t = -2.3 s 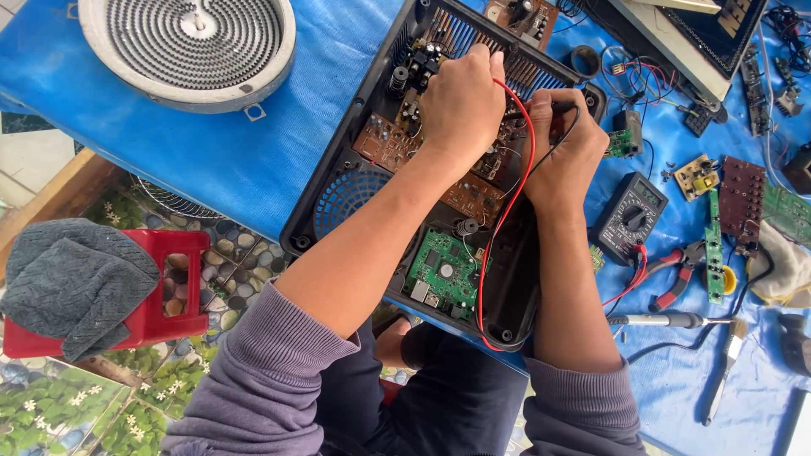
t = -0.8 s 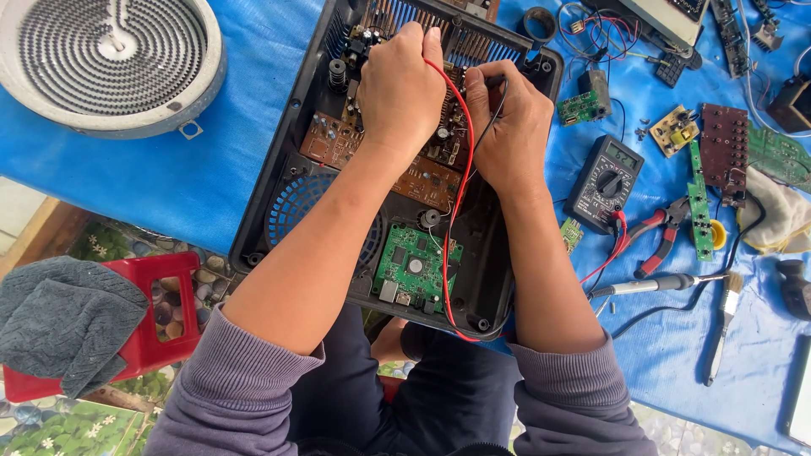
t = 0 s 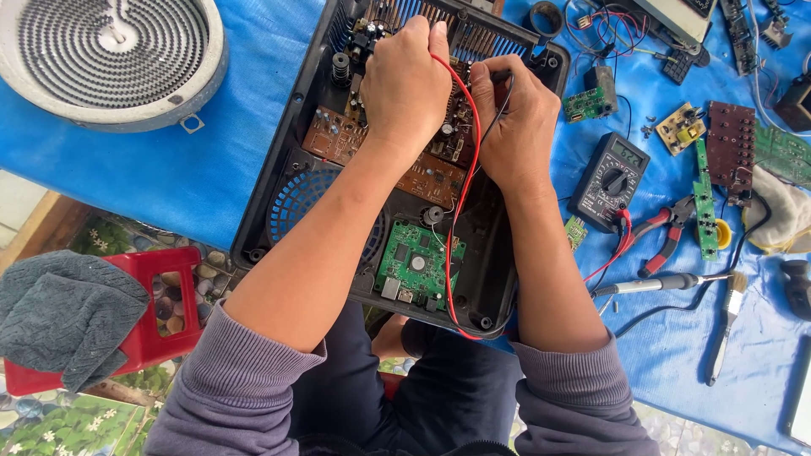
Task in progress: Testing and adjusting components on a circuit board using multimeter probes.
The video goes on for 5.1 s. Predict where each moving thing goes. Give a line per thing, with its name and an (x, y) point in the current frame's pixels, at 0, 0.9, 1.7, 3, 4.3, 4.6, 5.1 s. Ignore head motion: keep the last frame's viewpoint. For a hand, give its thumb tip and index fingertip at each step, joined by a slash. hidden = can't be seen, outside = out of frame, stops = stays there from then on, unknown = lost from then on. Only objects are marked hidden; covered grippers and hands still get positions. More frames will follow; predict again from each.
left hand: (437, 22)/(431, 52) (437, 24)/(428, 55) (442, 22)/(432, 53) (453, 29)/(437, 56) (444, 21)/(437, 68) (442, 19)/(444, 64) (451, 19)/(442, 63)

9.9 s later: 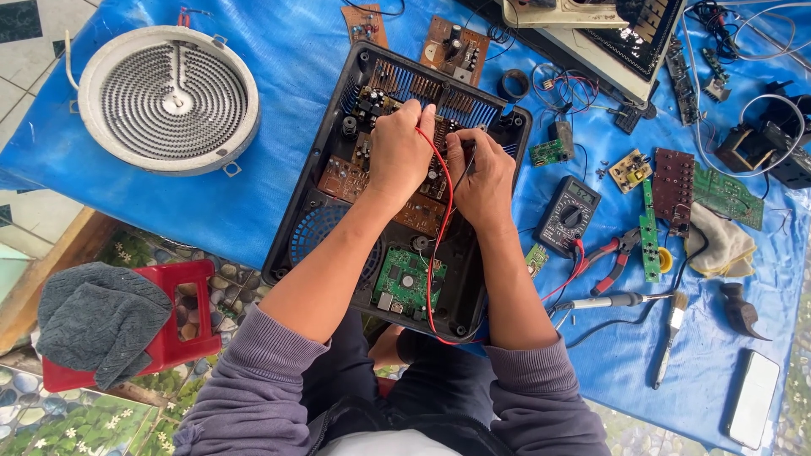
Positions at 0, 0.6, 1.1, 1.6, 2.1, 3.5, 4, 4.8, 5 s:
red multimeter probe with lead: (418, 128) (417, 127) (420, 124) (431, 118) (432, 110) (443, 120) stops
left hand: (432, 102)/(424, 132) (434, 98)/(423, 132) (440, 93)/(424, 130) (446, 88)/(435, 118) (446, 84)/(440, 116) (454, 92)/(441, 121) stops

